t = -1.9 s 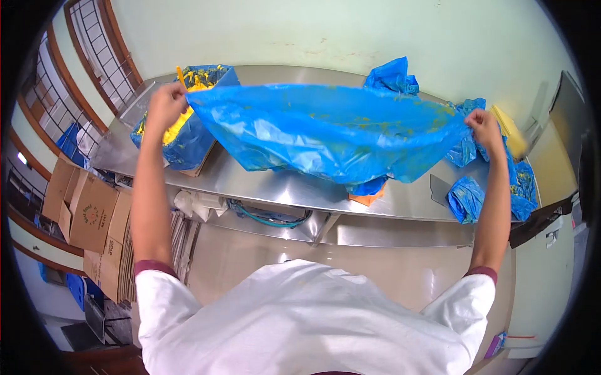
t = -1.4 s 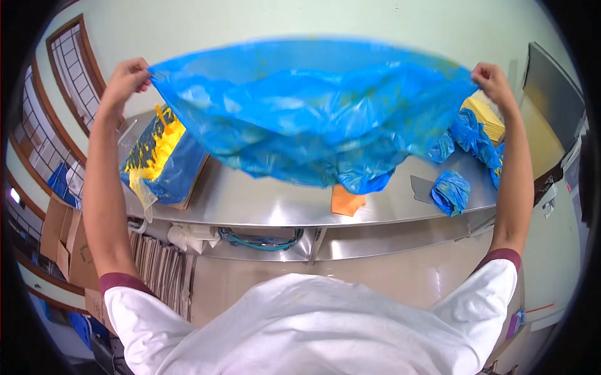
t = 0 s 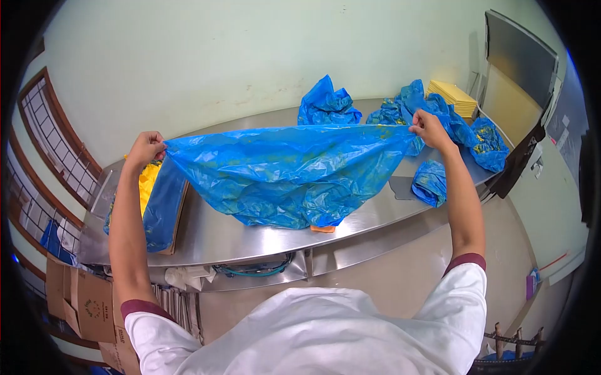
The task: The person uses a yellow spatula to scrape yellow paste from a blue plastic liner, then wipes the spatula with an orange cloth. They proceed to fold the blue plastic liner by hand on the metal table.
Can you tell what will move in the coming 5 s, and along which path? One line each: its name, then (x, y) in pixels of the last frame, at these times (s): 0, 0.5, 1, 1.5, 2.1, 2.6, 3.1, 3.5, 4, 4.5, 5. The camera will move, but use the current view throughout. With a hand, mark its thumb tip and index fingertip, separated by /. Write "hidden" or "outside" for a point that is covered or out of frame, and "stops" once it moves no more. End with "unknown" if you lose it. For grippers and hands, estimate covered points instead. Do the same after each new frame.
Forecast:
large blue plastic liner: (291, 173) (291, 176) (285, 176) (290, 181) (312, 198) (302, 210) (299, 215) (300, 222) (293, 243) stops
left hand: (164, 144)/(163, 146) (166, 146)/(166, 149) (167, 149)/(166, 150) (167, 149)/(165, 152) (206, 171)/(196, 149) (270, 233)/(270, 210) (265, 212)/(260, 206) (265, 197)/(258, 198) (269, 192)/(263, 192) (269, 189)/(263, 190) (270, 202)/(263, 201)
right hand: (412, 128)/(417, 125) (407, 131)/(413, 125) (368, 146)/(370, 135) (388, 176)/(387, 175) (390, 194)/(388, 192) (390, 199)/(386, 198) (388, 207)/(387, 204) (365, 234)/(366, 229) (296, 280)/(297, 267) (305, 305)/(308, 299) (309, 290)/(310, 289)

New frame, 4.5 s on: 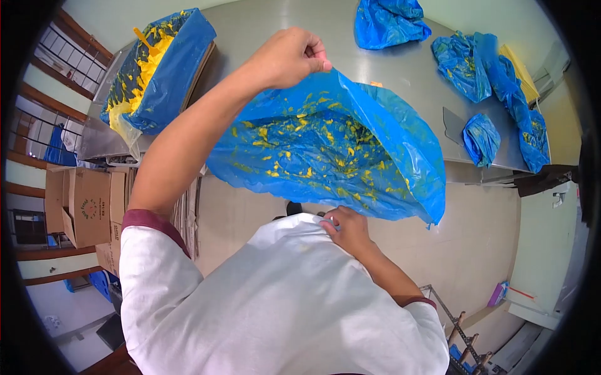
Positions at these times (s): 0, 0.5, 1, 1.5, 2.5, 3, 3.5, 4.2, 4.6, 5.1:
large blue plastic liner: (327, 148) (329, 147) (331, 140) (332, 138) (372, 44) (341, 41) (310, 47) stops
orange cloth: (376, 84) (376, 84) (376, 84) (376, 84) (376, 84) (376, 84) (411, 103) (421, 117) (415, 134) (408, 126)
left hand: (326, 65)/(316, 65) (324, 82)/(313, 79) (318, 176)/(311, 168) (321, 189)/(324, 177) outside outside (249, 15)/outside (422, 133)/(421, 128) (413, 142)/(410, 137) (389, 143)/(384, 134)
right hand: (321, 223)/(327, 217) (330, 205)/(331, 203) (328, 188)/(331, 175) (326, 186)/(332, 172) (414, 134)/(423, 123) (399, 92)/(411, 76) (404, 124)/(406, 111) (428, 128)/(424, 120) (423, 136)/(422, 130) (411, 123)/(418, 117)

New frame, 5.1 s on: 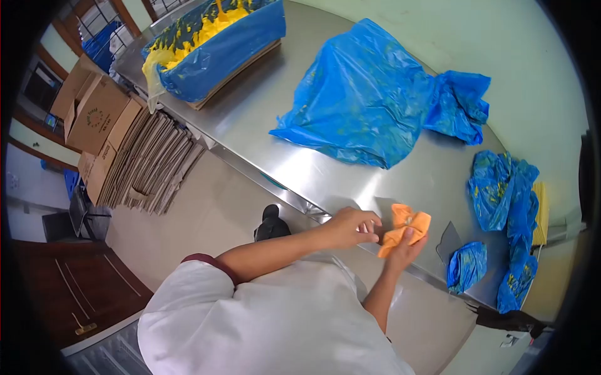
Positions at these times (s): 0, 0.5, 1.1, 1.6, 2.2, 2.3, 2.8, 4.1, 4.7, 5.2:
left hand: (375, 240)/(376, 227) (270, 133)/(268, 129) (274, 136)/(270, 134) (279, 130)/(275, 132) (282, 142)/(276, 143) (282, 146)/(276, 145) (284, 146)/(276, 144) (280, 128)/(279, 128) (281, 124)/(278, 121) (287, 118)/(290, 106)
right hand: (409, 229)/(419, 225) (353, 151)/(359, 135) (329, 156)/(330, 150) (337, 158)/(338, 150) (366, 160)/(366, 155) (367, 161)/(367, 155) (336, 158)/(338, 143) (326, 149)/(329, 139) (293, 127)/(294, 117) (297, 122)/(298, 118)

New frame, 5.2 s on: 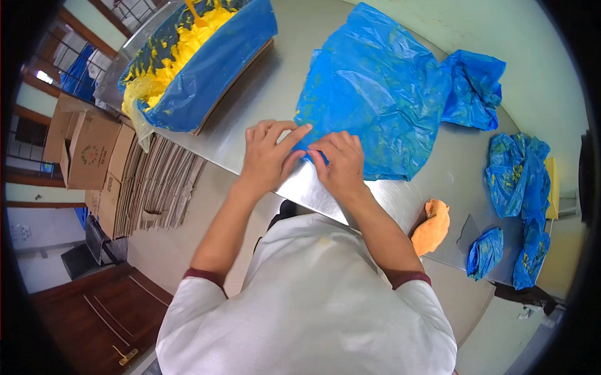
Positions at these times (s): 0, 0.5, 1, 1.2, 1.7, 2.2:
large blue plastic liner: (371, 101) (431, 101) (439, 75) (445, 74) (437, 75) (413, 81)
left hand: (302, 152)/(304, 138) (380, 69)/(390, 67) outside outside outside outside
right hand: (313, 152)/(314, 149) (397, 180)/(418, 175) (454, 151)/(462, 155) (451, 135)/(448, 142) (453, 155)/(459, 153) (425, 169)/(433, 167)

